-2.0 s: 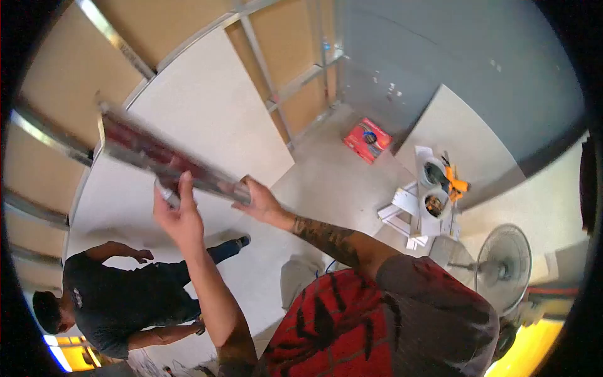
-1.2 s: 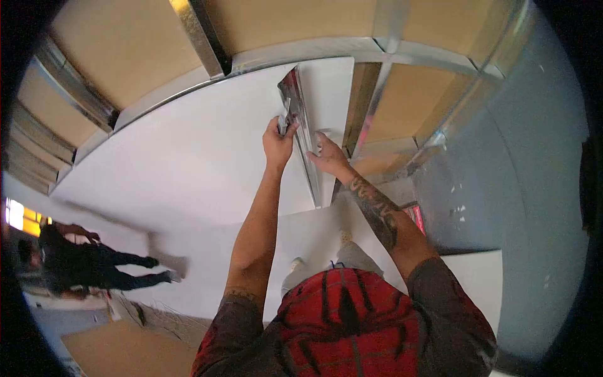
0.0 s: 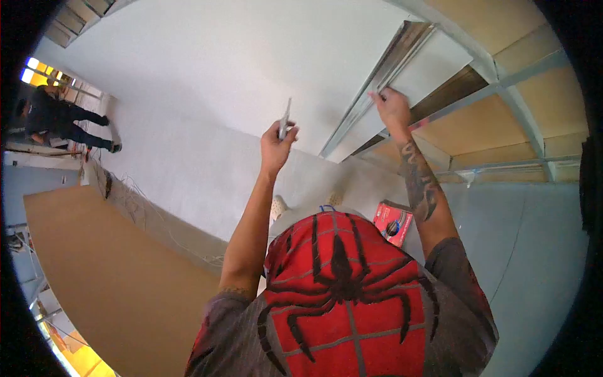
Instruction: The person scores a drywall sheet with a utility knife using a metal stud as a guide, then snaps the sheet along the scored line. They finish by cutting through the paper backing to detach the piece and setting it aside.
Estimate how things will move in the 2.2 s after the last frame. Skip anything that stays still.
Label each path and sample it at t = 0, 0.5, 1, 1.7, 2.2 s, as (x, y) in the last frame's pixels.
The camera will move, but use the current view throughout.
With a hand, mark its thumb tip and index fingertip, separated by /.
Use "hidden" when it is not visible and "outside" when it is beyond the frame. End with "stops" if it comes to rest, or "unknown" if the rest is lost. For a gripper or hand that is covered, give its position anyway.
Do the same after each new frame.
metal stud: (375, 87) (398, 81) (394, 76) (370, 70) (378, 76)
utility knife: (285, 121) (395, 63) (398, 52) (365, 37) (376, 44)
left hand: (297, 129)/(293, 126) (412, 74)/(408, 60) (410, 67)/(398, 51) (375, 46)/(365, 39) (387, 51)/(377, 43)
right hand: (371, 94)/(379, 97) (379, 103)/(389, 99) (362, 89)/(381, 83) (368, 82)/(372, 80) (370, 85)/(377, 86)

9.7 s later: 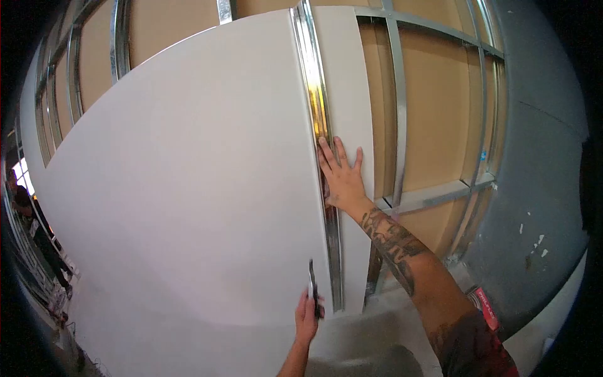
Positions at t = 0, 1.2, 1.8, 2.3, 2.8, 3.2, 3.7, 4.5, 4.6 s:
utility knife: (314, 290) (294, 185) (275, 114) (286, 24) (287, 21) (290, 34) (294, 56) (303, 117) (304, 126)
left hand: (309, 298)/(314, 290) (304, 195)/(287, 175) (281, 122)/(278, 121) (294, 37)/(288, 44) (298, 41)/(295, 49) (297, 47)/(291, 54) (300, 67)/(291, 73) (311, 127)/(302, 133) (313, 137)/(304, 143)
right hand: (329, 198)/(320, 151) (330, 187)/(320, 146) (326, 188)/(318, 145) (324, 187)/(317, 144) (323, 184)/(315, 144) (322, 188)/(315, 144) (324, 188)/(317, 145) (322, 187)/(313, 148) (319, 186)/(312, 147)

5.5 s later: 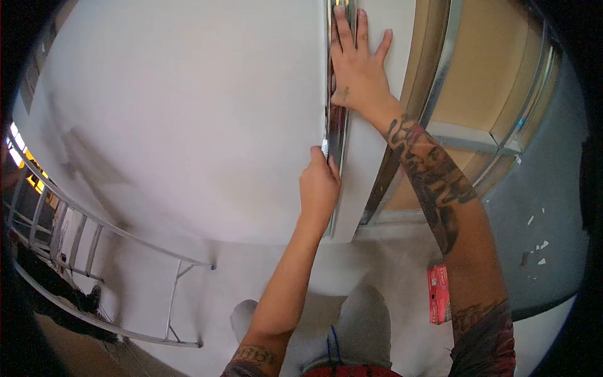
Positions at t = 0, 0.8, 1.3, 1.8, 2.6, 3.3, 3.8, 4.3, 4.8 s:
metal stud: (339, 80) (338, 31) (339, 32) (338, 30) (339, 42) (337, 78) (338, 51) (342, 33) (340, 38)
utility knife: (325, 147) hidden hidden outside (324, 19) (324, 164) (302, 161) hidden hidden
left hand: (331, 158)/(321, 156) outside unknown
right hand: (339, 88)/(333, 25) (339, 91)/(333, 26) (336, 84)/(332, 24) (338, 91)/(332, 28) (332, 76)/(330, 27) (336, 90)/(332, 27) (336, 90)/(335, 23) (339, 86)/(337, 26) (336, 84)/(333, 27)

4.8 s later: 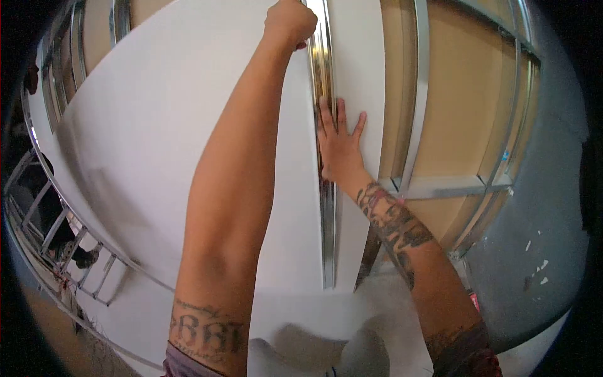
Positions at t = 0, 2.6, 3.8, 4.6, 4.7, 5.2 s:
metal stud: (326, 121) (326, 247) (343, 245) (333, 251) (334, 241) (326, 194)
utility knife: hidden (312, 268) (325, 304) (326, 304) (326, 302) (316, 251)
left hand: (303, 15)/(299, 25) (322, 268)/(319, 269) (321, 296)/(323, 295) (321, 296)/(325, 296) (319, 295)/(325, 295) (321, 249)/(314, 246)
right hand: (325, 160)/(319, 113) (332, 201)/(325, 165) unknown

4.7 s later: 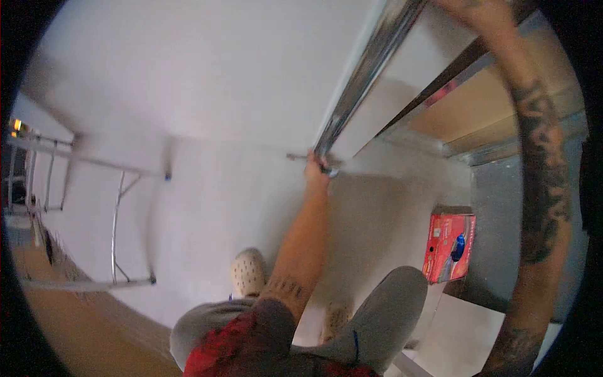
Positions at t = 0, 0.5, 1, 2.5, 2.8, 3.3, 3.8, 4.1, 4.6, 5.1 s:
metal stud: (372, 61) outside outside outside outside outside outside outside (394, 5) (390, 11)
utility knife: (317, 164) (351, 60) (343, 57) (340, 58) (361, 41) (363, 50) (344, 89) (315, 148) (302, 138) (309, 137)
left hand: (309, 151)/(318, 153) (363, 60)/(349, 49) (358, 60)/(349, 49) (350, 65)/(336, 55) (369, 50)/(355, 41) (368, 53)/(352, 60) (350, 92)/(337, 95) (322, 147)/(315, 147) (302, 138)/(302, 126) (314, 139)/(303, 112)

